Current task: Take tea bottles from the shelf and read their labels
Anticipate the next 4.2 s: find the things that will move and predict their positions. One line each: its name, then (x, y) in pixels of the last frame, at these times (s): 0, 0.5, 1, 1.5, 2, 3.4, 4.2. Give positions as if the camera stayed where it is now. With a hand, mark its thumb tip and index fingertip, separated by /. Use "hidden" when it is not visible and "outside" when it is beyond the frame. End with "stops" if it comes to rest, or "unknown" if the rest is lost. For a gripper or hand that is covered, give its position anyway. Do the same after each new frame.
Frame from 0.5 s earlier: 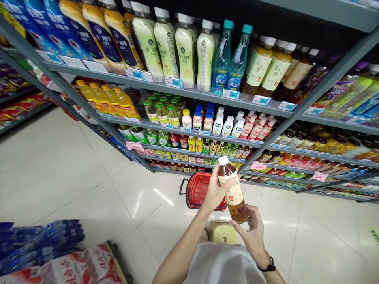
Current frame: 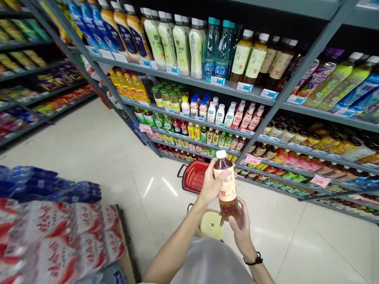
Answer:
brown tea bottle with cream label and white cap: (227, 185) (225, 210) (190, 208) (188, 207) (177, 211) (154, 219) (159, 222)
left hand: (230, 170)/(226, 161) (228, 196)/(224, 178) (187, 193)/(194, 174) (179, 195)/(190, 172) (165, 199)/(179, 177) (133, 208)/(157, 184) (116, 233)/(151, 186)
right hand: (230, 215)/(235, 199) (227, 246)/(232, 227) (188, 244)/(202, 226) (192, 245)/(193, 221) (180, 249)/(181, 225) (158, 256)/(162, 232) (189, 240)/(187, 247)

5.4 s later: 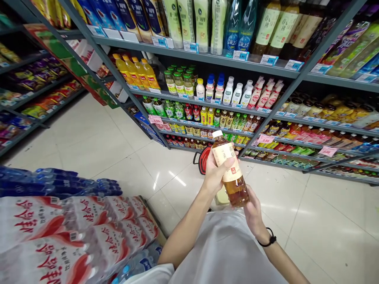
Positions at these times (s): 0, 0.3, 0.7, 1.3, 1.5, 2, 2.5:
left hand: (236, 158)/(229, 146) (225, 150)/(226, 142) (220, 149)/(224, 141) (218, 149)/(230, 142) (216, 149)/(228, 141) (213, 145)/(218, 147) (219, 147)/(224, 146)
right hand: (246, 200)/(236, 186) (234, 203)/(242, 182) (242, 197)/(257, 184) (252, 198)/(245, 185) (260, 186)/(238, 196) (244, 199)/(243, 185) (247, 207)/(242, 211)

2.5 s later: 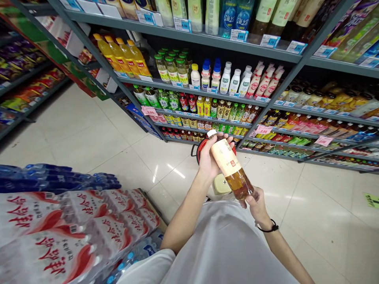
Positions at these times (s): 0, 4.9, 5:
brown tea bottle with cream label and white cap: (230, 165) (244, 137) (244, 137)
brown tea bottle with cream label and white cap: (308, 13) outside (343, 53)
left hand: (216, 136)/(221, 136) (336, 19)/(323, 6) (329, 57)/(317, 54)

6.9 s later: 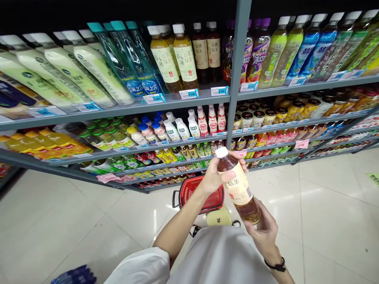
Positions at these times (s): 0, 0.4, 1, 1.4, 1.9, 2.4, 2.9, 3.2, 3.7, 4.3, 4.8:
brown tea bottle with cream label and white cap: (238, 186) (236, 186) (239, 188) (238, 186) (235, 185) (236, 186) (233, 186) (232, 188) (232, 190) (231, 189) (233, 186)
left hand: (238, 176)/(239, 160) (247, 177)/(242, 163) (247, 176)/(240, 159) (245, 172)/(238, 159) (241, 169)/(236, 161) (242, 174)/(239, 163) (239, 173)/(235, 162) (235, 175)/(233, 159) (232, 176)/(234, 156) (218, 157)/(227, 156) (213, 152)/(223, 151)
right hand: (244, 221)/(254, 201) (239, 218)/(245, 199) (255, 213)/(234, 213) (251, 211)/(232, 210) (240, 219)/(235, 202) (235, 219)/(241, 205) (232, 221)/(239, 206) (235, 227)/(237, 210) (240, 234)/(237, 214) (253, 209)/(228, 221) (259, 209)/(231, 222)

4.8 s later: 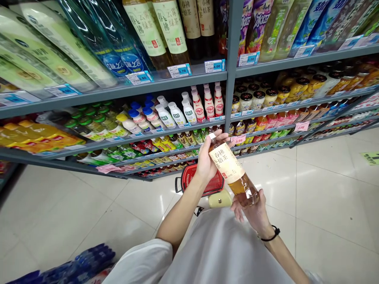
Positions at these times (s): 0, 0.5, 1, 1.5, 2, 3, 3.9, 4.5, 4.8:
brown tea bottle with cream label and white cap: (232, 169) (228, 168) (228, 170) (232, 167) (231, 170) (231, 173) (243, 170) (255, 173) (255, 173)
left hand: (210, 134)/(221, 132) (195, 133)/(216, 134) (187, 136)/(217, 133) (191, 136)/(216, 135) (197, 137)/(220, 135) (213, 144)/(223, 141) (228, 143)/(234, 145) (245, 146)/(247, 147) (241, 143)/(246, 147)
right hand: (259, 189)/(231, 202) (242, 198)/(251, 179) (246, 195)/(254, 187) (241, 197)/(250, 180) (251, 197)/(235, 192) (258, 193)/(237, 192) (253, 196)/(260, 179) (278, 190)/(258, 188) (277, 185)/(255, 201)

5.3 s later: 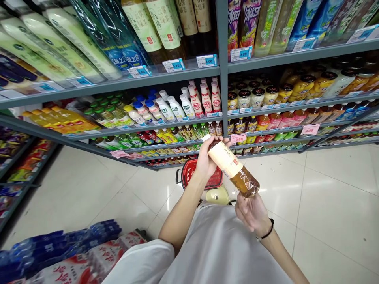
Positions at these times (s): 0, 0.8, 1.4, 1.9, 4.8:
brown tea bottle with cream label and white cap: (231, 166) (214, 165) (171, 152) (177, 163) (144, 169)
left hand: (215, 136)/(217, 140) (197, 134)/(203, 139) (170, 136)/(177, 139) (175, 163)/(172, 170) unknown
right hand: (248, 183)/(243, 210) (233, 184)/(227, 175) (201, 173)/(210, 157) (200, 175)/(200, 165) (165, 53)/(174, 41)

